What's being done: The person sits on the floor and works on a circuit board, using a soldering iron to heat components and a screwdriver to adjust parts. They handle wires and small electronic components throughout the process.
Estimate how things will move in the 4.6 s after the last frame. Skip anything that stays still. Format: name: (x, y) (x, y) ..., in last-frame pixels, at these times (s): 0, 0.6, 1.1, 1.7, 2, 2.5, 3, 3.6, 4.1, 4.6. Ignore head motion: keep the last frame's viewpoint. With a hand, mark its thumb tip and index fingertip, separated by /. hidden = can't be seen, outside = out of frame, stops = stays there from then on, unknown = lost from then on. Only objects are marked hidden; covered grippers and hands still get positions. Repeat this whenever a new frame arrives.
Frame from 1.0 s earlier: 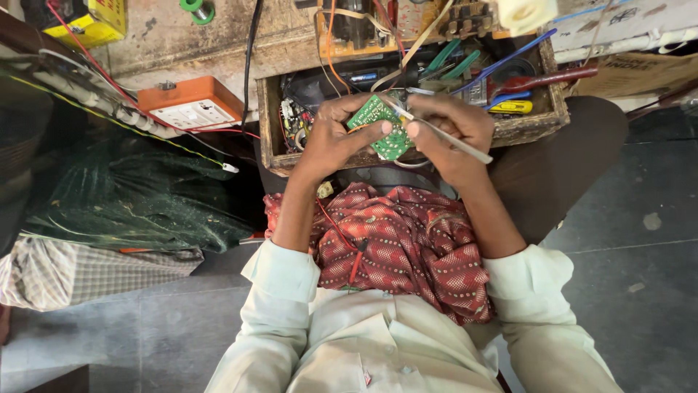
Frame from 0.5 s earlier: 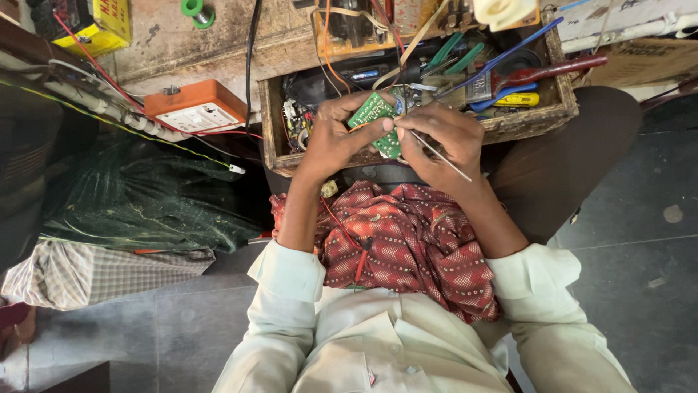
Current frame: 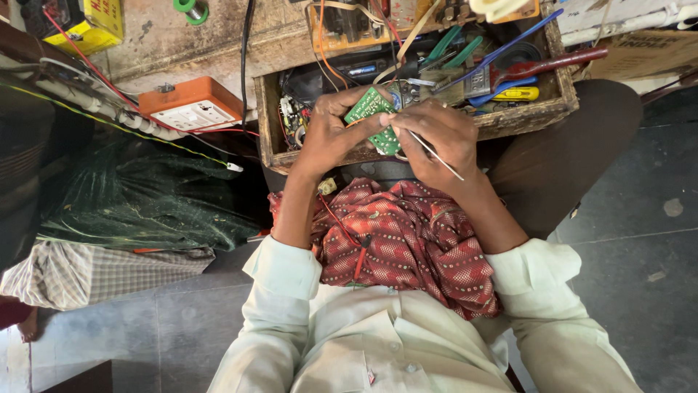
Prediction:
right hand: (395, 124)/(392, 118) (385, 119)/(391, 109) (386, 119)/(391, 107) stops

